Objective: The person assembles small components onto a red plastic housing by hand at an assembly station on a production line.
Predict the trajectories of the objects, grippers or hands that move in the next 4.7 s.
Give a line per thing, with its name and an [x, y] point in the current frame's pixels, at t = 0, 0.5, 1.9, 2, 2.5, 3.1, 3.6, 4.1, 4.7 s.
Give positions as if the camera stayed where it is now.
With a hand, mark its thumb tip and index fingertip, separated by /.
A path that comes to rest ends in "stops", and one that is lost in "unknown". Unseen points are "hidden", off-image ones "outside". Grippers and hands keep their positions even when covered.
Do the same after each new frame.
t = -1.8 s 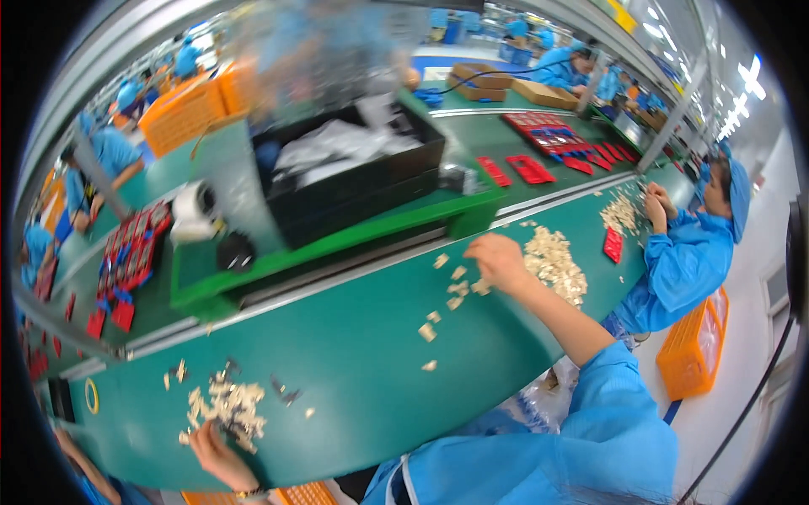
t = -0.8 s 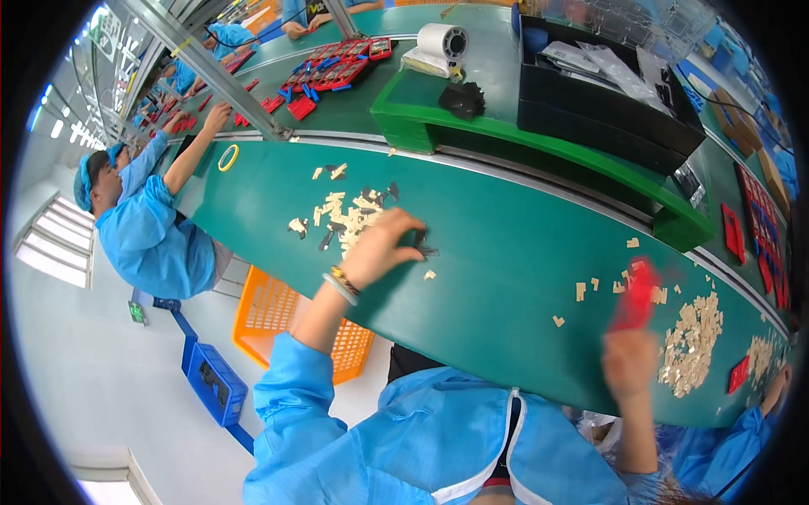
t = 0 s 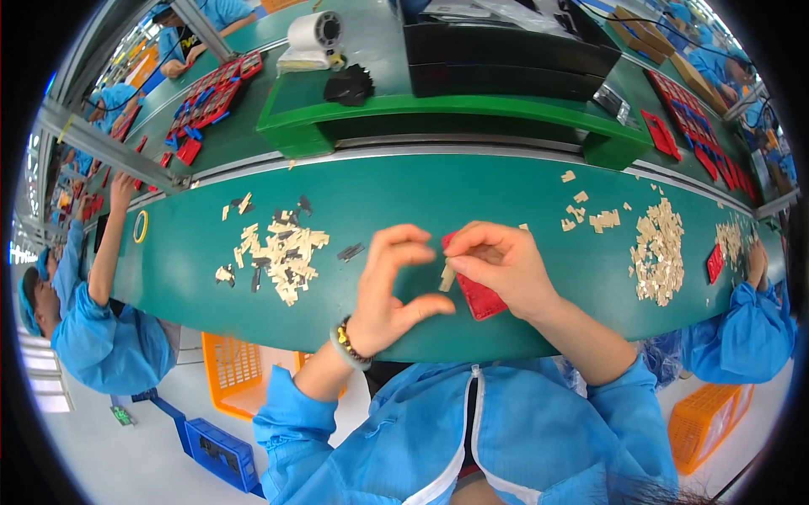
red plastic housing: [475, 280] [475, 280] [475, 280] [475, 280] [475, 280] [484, 271] [487, 269] [493, 279] [479, 280]
small black adhesive strip: [449, 274] [493, 253] [505, 296] [501, 299] [491, 264] [481, 234] [476, 231] hidden hidden
left hand: [450, 295]/[435, 261] [484, 271]/[488, 266] [485, 307]/[494, 295] [483, 307]/[493, 293] [445, 252]/[447, 227] [473, 298]/[472, 270] [474, 296]/[474, 270] [475, 278]/[473, 262] [467, 265]/[465, 229]
right hand: [450, 265]/[437, 254] [488, 270]/[489, 256] [503, 310]/[512, 292] [503, 313]/[512, 299] [491, 253]/[493, 250] [483, 227]/[488, 230] [483, 226]/[487, 229] [489, 239]/[484, 230] [644, 205]/[644, 193]

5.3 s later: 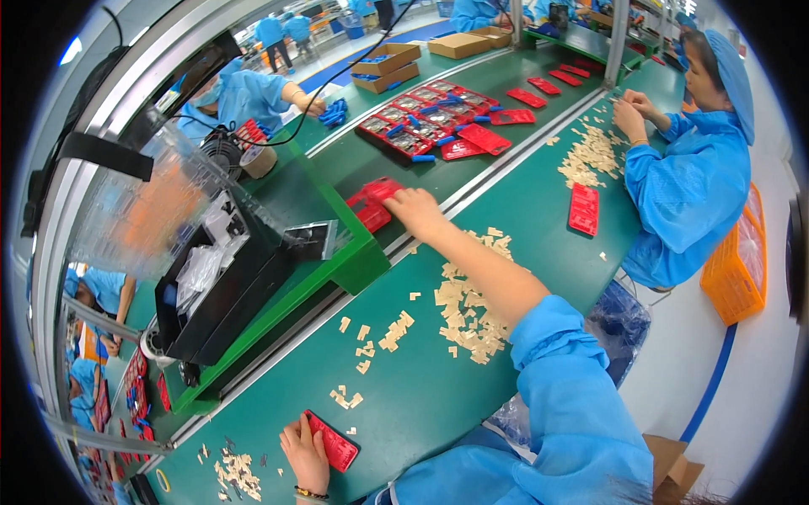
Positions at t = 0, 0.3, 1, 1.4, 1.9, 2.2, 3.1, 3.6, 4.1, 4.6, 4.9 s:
red plastic housing with gray patch: [369, 215] [369, 215] [462, 267] [336, 445] [303, 448] stops
small black adhesive strip: [263, 461] [263, 461] [263, 461] [264, 462] [296, 454] [295, 460] [338, 445] [313, 442] [295, 457] [326, 484] [307, 465]
left hand: [321, 438]/[301, 418] [347, 471]/[337, 443] [249, 408]/[243, 395] [277, 462]/[270, 460] [314, 457]/[309, 453] [316, 462]/[314, 457] [351, 444]/[341, 437] [325, 445]/[322, 440] [321, 459]/[318, 455] [346, 486]/[336, 484] [322, 467]/[316, 465]
right hand: [399, 212]/[393, 205] [389, 235]/[371, 214] [485, 287]/[477, 278] [375, 461]/[349, 457] [312, 449]/[301, 441] [317, 456]/[306, 452] [365, 424]/[355, 422] [340, 439]/[329, 423] [317, 453]/[303, 448] [353, 419]/[348, 418] [331, 467]/[326, 456]

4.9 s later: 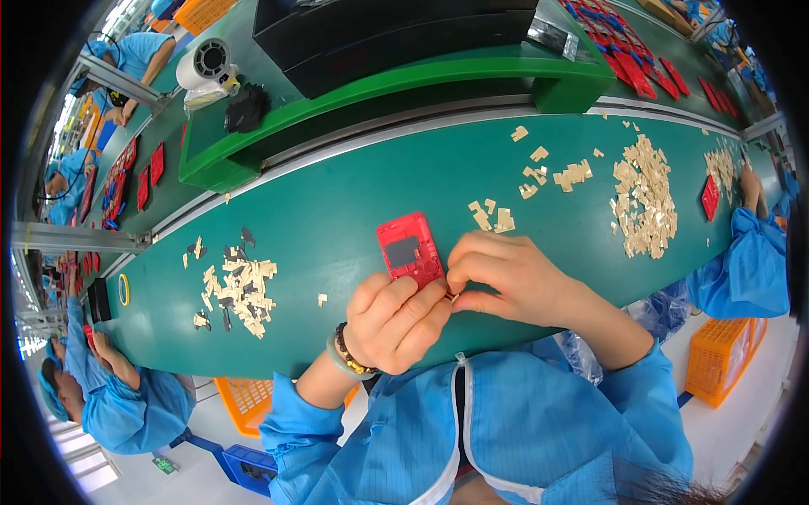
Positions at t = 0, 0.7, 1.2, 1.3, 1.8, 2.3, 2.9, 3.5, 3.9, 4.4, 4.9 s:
red plastic housing with gray patch: [412, 258] [412, 258] [412, 258] [412, 258] [416, 266] [416, 267] [423, 269] [427, 264] [422, 275] [424, 308] hidden
small black adhesive strip: [451, 297] [433, 281] [422, 249] [420, 243] [413, 222] [412, 224] hidden hidden hidden hidden hidden
left hand: [439, 305]/[441, 300] [421, 301]/[422, 291] [380, 249]/[381, 204] [351, 231]/[353, 190] [416, 281]/[415, 247] [417, 279]/[414, 250] [410, 261]/[410, 234] [410, 251]/[406, 217] [419, 247]/[413, 225] [423, 359]/[427, 330] [367, 155]/[360, 108]
right hand: [455, 308]/[463, 289] [437, 292]/[447, 279] [427, 260]/[422, 246] [410, 236]/[407, 226] [412, 214]/[417, 219] [412, 219]/[416, 223] [436, 239]/[432, 227] [461, 95]/[479, 68] [474, 115]/[468, 89] [601, 124]/[598, 118] [616, 95]/[612, 78]

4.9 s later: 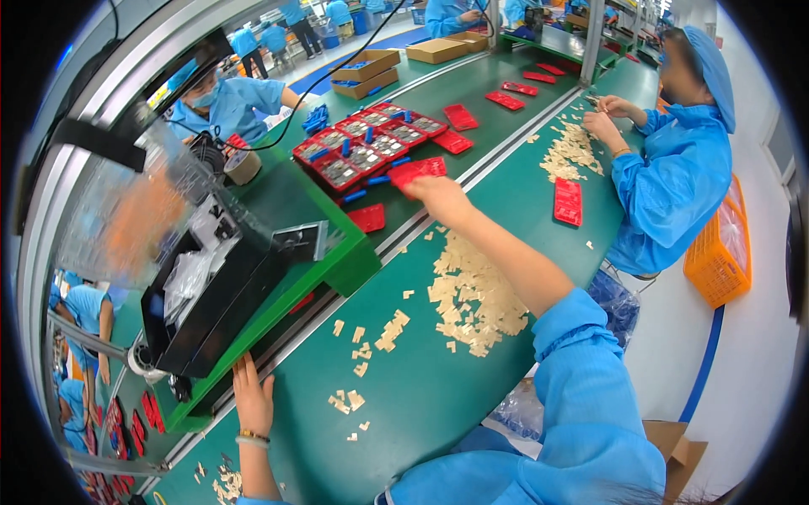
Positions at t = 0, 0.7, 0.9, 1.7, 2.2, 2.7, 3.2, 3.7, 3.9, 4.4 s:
red plastic housing: [418, 173] [419, 263] [383, 389] [333, 440] stops
small black adhesive strip: hidden hidden hidden hidden [273, 463] [279, 455] [313, 460] [321, 464] [356, 493] [339, 472]
left hand: [268, 379]/[245, 352] [262, 490]/[255, 481] [262, 469]/[259, 467] [260, 463]/[253, 459] [253, 465]/[248, 462] [275, 467]/[272, 464] [314, 458]/[315, 452] [326, 470]/[322, 466] [355, 498]/[348, 496] [335, 478]/[327, 471]
right hand: [423, 201]/[411, 189] [446, 288]/[436, 277] [417, 412]/[399, 412] [285, 441]/[272, 436] [273, 456]/[253, 445] [285, 459]/[285, 455] [310, 461]/[307, 451] [329, 465]/[315, 462] [356, 445]/[343, 442] [345, 476]/[338, 464]

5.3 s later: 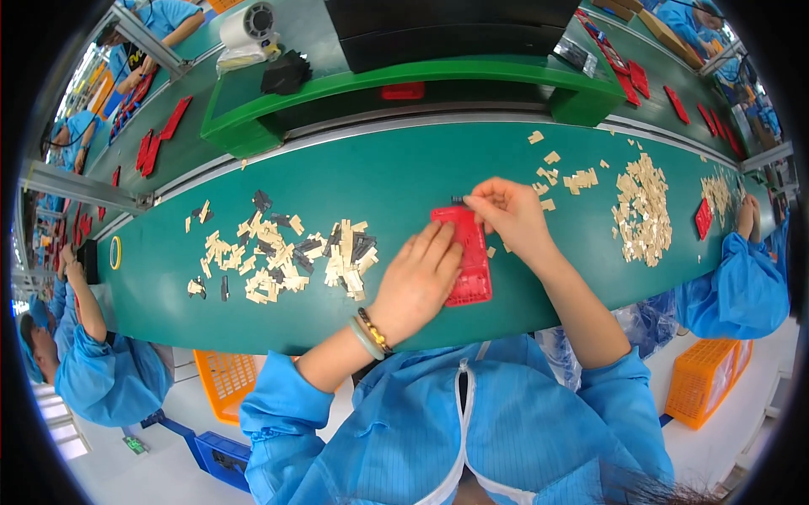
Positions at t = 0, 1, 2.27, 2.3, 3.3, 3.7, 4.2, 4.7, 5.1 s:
red plastic housing: [461, 255] [466, 256] [467, 264] [471, 267] [440, 183] [391, 95] stops
red plastic housing: hidden hidden [636, 151] [633, 164] [516, 255] [520, 251] [419, 264] stops
small black adhesive strip: [460, 199] [460, 217] hidden hidden hidden hidden hidden hidden hidden
small black adhesive strip: hidden hidden hidden hidden hidden hidden [362, 253] [410, 252] [421, 238]
left hand: [454, 270]/[458, 242] [454, 266]/[458, 238] [453, 271]/[441, 220] [455, 273]/[442, 220] [439, 213]/[462, 186] [351, 258]/[334, 239] [371, 261]/[362, 210] [418, 259]/[407, 208] [417, 253]/[428, 246]
right hand: [466, 198]/[467, 204] [465, 222]/[465, 214] [628, 165]/[626, 152] [625, 190]/[623, 178] [499, 226]/[493, 179] [517, 305]/[509, 287] [405, 266]/[397, 235] [420, 254]/[421, 243] [436, 244]/[435, 229]

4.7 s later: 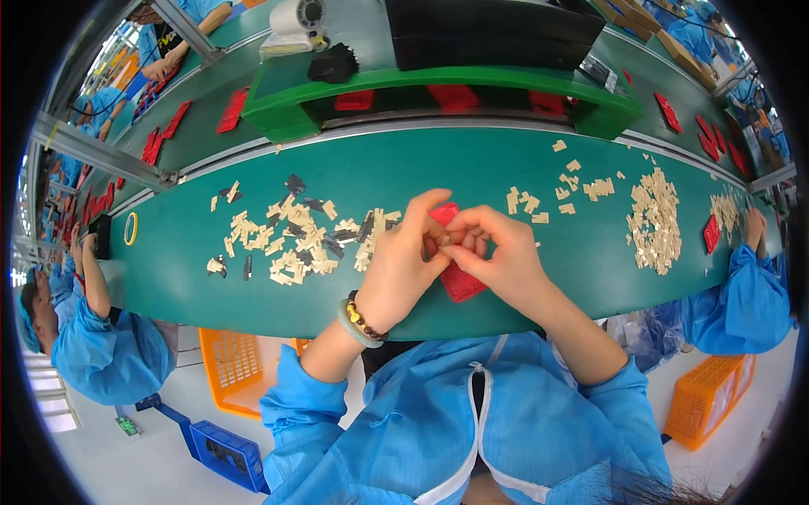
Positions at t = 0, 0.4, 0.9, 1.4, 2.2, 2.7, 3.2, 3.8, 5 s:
red plastic housing: [456, 254] [456, 254] [456, 254] [456, 254] [456, 254] [456, 254] [459, 257] [459, 257] [459, 138]
small black adhesive strip: [445, 240] [457, 226] [466, 244] [199, 208] [491, 287] [464, 244] [444, 214] [446, 218] hidden
left hand: [451, 248]/[445, 198] [451, 241]/[462, 236] [452, 260]/[450, 264] [210, 223]/[204, 220] [476, 298]/[484, 290] [453, 262]/[458, 233] [455, 267]/[448, 238] [455, 267]/[449, 239] [333, 241]/[296, 201]
right hand: [454, 243]/[456, 232] [471, 233]/[472, 217] [478, 237]/[472, 240] [588, 202]/[575, 185] [493, 300]/[508, 280] [483, 268]/[480, 253] [447, 208]/[453, 213] [453, 223]/[455, 213] [468, 182]/[461, 168]

